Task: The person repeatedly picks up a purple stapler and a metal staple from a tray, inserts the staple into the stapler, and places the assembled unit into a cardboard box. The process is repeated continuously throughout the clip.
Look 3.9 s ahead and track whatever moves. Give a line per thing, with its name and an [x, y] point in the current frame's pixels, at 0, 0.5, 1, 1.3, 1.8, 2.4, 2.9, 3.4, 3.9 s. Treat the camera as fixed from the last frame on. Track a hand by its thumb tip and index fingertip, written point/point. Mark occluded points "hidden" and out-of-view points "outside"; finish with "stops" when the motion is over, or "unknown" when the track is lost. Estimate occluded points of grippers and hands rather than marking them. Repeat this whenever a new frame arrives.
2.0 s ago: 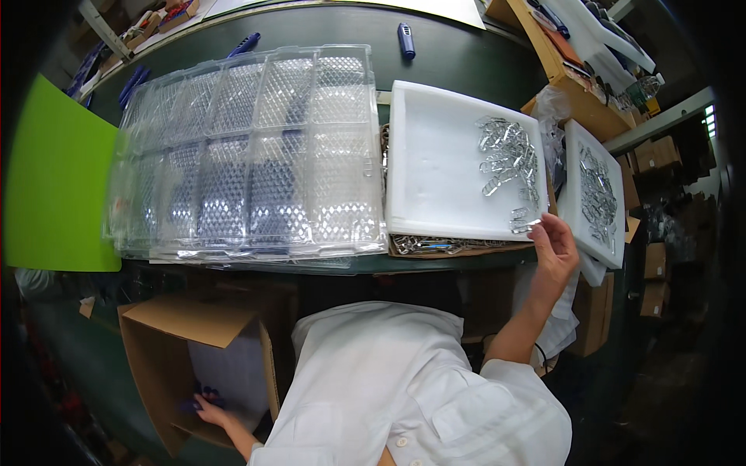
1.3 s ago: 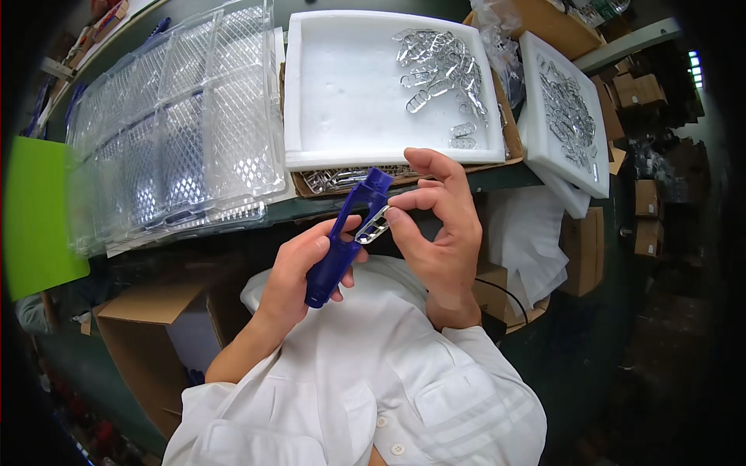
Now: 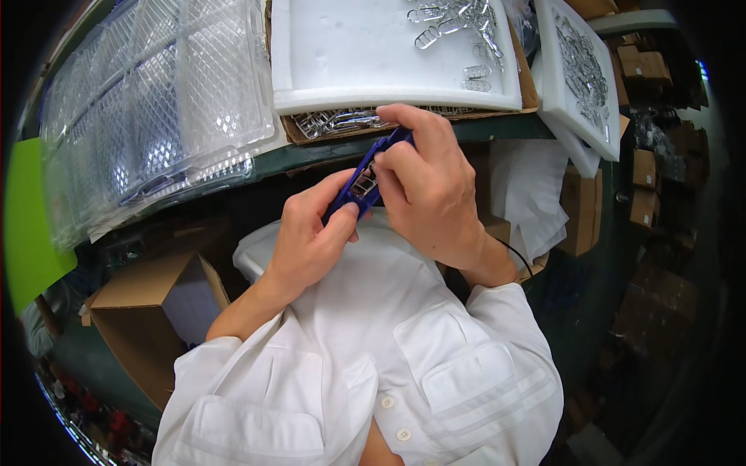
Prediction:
purple plastic stapler body: [365, 181] [372, 165] [365, 170] [366, 169] [368, 177] [359, 171] [350, 175] [355, 175] [361, 179]
oval metal staple insert: [366, 179] [369, 165] [360, 171] [362, 171] [367, 182] [362, 174] [355, 171] [357, 178] [372, 169]
left hand: [351, 207]/[367, 176] [363, 177]/[367, 185] [356, 177]/[361, 194] [358, 180]/[365, 186] [362, 187]/[365, 186] [360, 185]/[357, 176] [357, 180]/[357, 170] [361, 188]/[363, 162] [354, 197]/[365, 156]
right hand: [386, 166]/[396, 158] [379, 156]/[401, 116] [370, 161]/[387, 122] [371, 164]/[381, 122] [374, 164]/[376, 146] [370, 168]/[381, 140] [375, 175]/[377, 150] [381, 169]/[386, 156] [393, 156]/[399, 149]

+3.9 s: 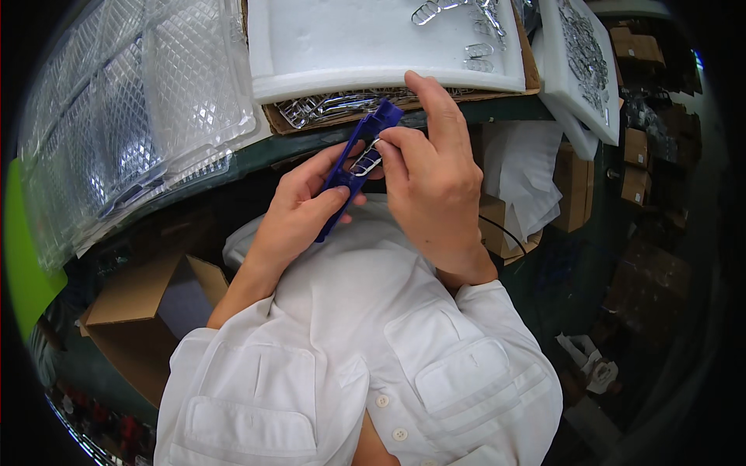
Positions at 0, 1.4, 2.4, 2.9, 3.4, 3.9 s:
purple plastic stapler body: [354, 170] [357, 163] [382, 210] outside hidden hidden
oval metal staple insert: [367, 160] [355, 166] [389, 199] outside hidden hidden
left hand: [348, 189]/[357, 143] [343, 178]/[342, 187] [351, 259]/[335, 199] outside unknown
right hand: [390, 144]/[398, 137] [360, 148]/[369, 138] [427, 202]/[397, 100] [446, 155]/[467, 75] [485, 102]/[497, 82] [460, 14]/outside

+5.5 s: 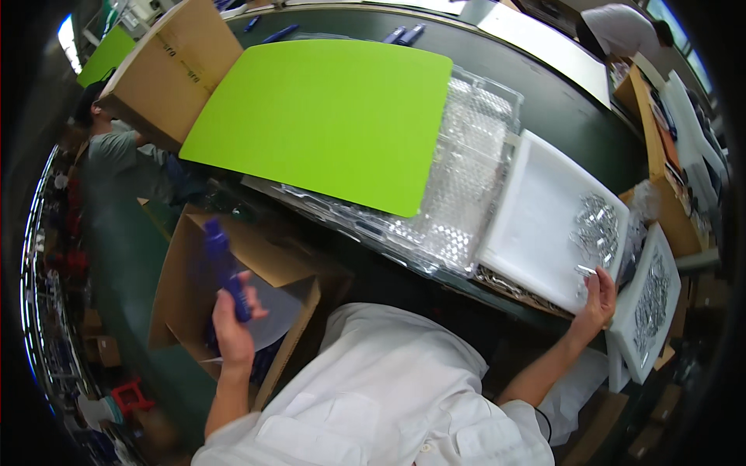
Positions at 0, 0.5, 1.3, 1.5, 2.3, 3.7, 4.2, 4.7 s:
purple plastic stapler body: [227, 270] [471, 312] [483, 335] [484, 332] [461, 333] [506, 74] stops
oval metal staple insert: [586, 270] [550, 353] [520, 330] [516, 329] [517, 328] hidden hidden hidden
left hand: [222, 296]/[245, 282] [500, 342]/[512, 327] [499, 340]/[511, 335] [501, 334]/[512, 330] [509, 327]/[508, 336] [468, 76]/[484, 57] [249, 169]/[270, 134] [235, 155]/[255, 130]
right hand: [591, 281]/[597, 273] [557, 354]/[570, 349] [536, 328]/[550, 321] [530, 324]/[552, 310] [528, 319]/[541, 301] [540, 352]/[555, 335] [552, 323]/[554, 311] [533, 323]/[532, 314]

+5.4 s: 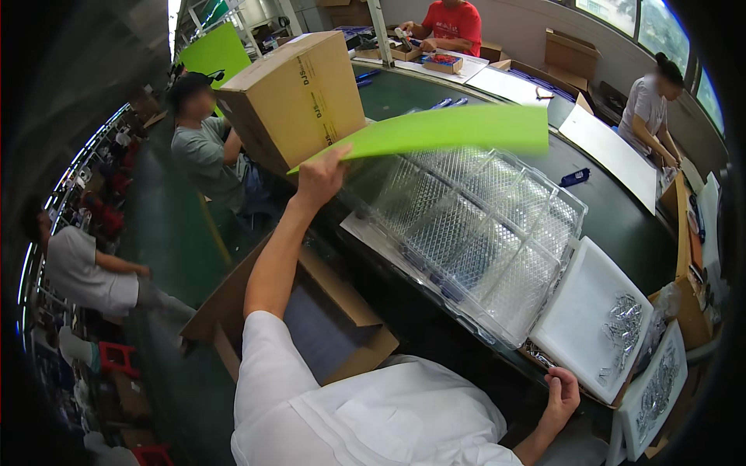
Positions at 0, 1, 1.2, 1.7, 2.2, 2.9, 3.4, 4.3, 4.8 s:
purple plastic stapler body: hidden hidden hidden hidden hidden hidden [257, 343] [374, 283] [570, 345]
oval metal staple insert: hidden hidden hidden hidden hidden hidden [612, 346] [594, 370] [579, 418]
green plastic sheet: [425, 132] [292, 85] [300, 89] [315, 90] stops
left hand: [338, 160]/[340, 146] [279, 133]/[281, 135] [280, 135]/[283, 133] [275, 155]/[267, 149] [264, 341]/[263, 336] [253, 371]/[254, 375] [260, 334]/[262, 341] [356, 298]/[376, 308] [559, 379]/[562, 362]
right hand: [556, 378]/[555, 372] [546, 368]/[545, 360] [543, 367]/[542, 360] [557, 374]/[559, 367] [620, 348]/[625, 340] [611, 342]/[616, 337] [607, 355]/[618, 339] [592, 378]/[598, 373] [586, 420]/[594, 415]

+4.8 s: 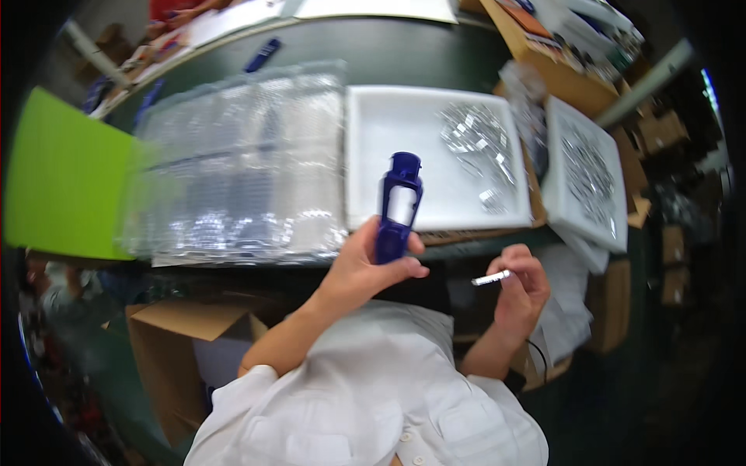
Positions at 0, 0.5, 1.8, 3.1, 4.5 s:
purple plastic stapler body: [399, 212] [408, 282] [396, 270] [400, 292] [298, 29]
oval metal staple insert: [491, 278] [416, 277] [395, 266] [404, 289] hidden
left hand: [413, 260]/[408, 235] [385, 286]/[407, 282] [377, 285]/[395, 270] [391, 320]/[385, 273] [298, 23]/[288, 3]
right hand: [503, 276]/[509, 264] [431, 270]/[440, 263] [410, 252]/[432, 222] [413, 279]/[425, 261] [510, 237]/[516, 226]

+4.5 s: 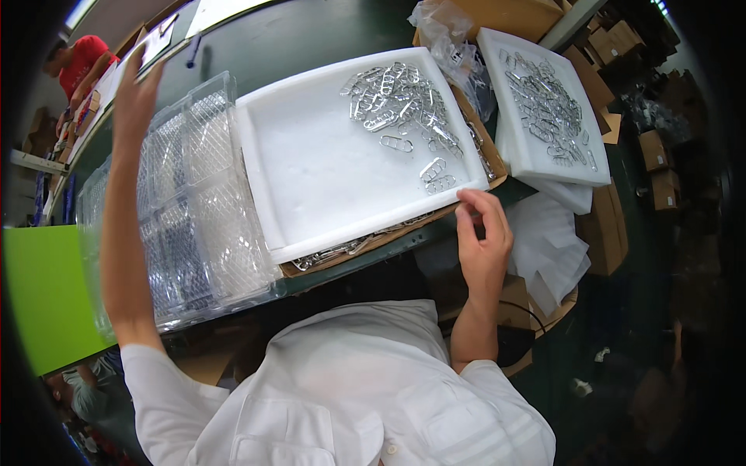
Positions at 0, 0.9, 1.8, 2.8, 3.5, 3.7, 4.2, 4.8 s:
purple plastic stapler body: hidden [258, 435] [253, 447] [338, 302] [326, 292] [332, 289] [327, 279] [353, 327]
oval metal staple insert: hidden hidden hidden [330, 312] [325, 291] [332, 290] [325, 281] [355, 325]
left hand: [152, 67]/[138, 51] outside [247, 446]/[253, 441] [329, 330]/[336, 301] [326, 315]/[328, 287] [328, 307]/[337, 292] [328, 291]/[337, 286] [339, 351]/[317, 318]
right hand: [460, 208]/[463, 194] [423, 128]/[415, 117] [449, 124]/[452, 115] [346, 296]/[344, 292] [332, 280]/[335, 241] [331, 281]/[327, 257] [326, 273]/[329, 258] [366, 314]/[359, 301]

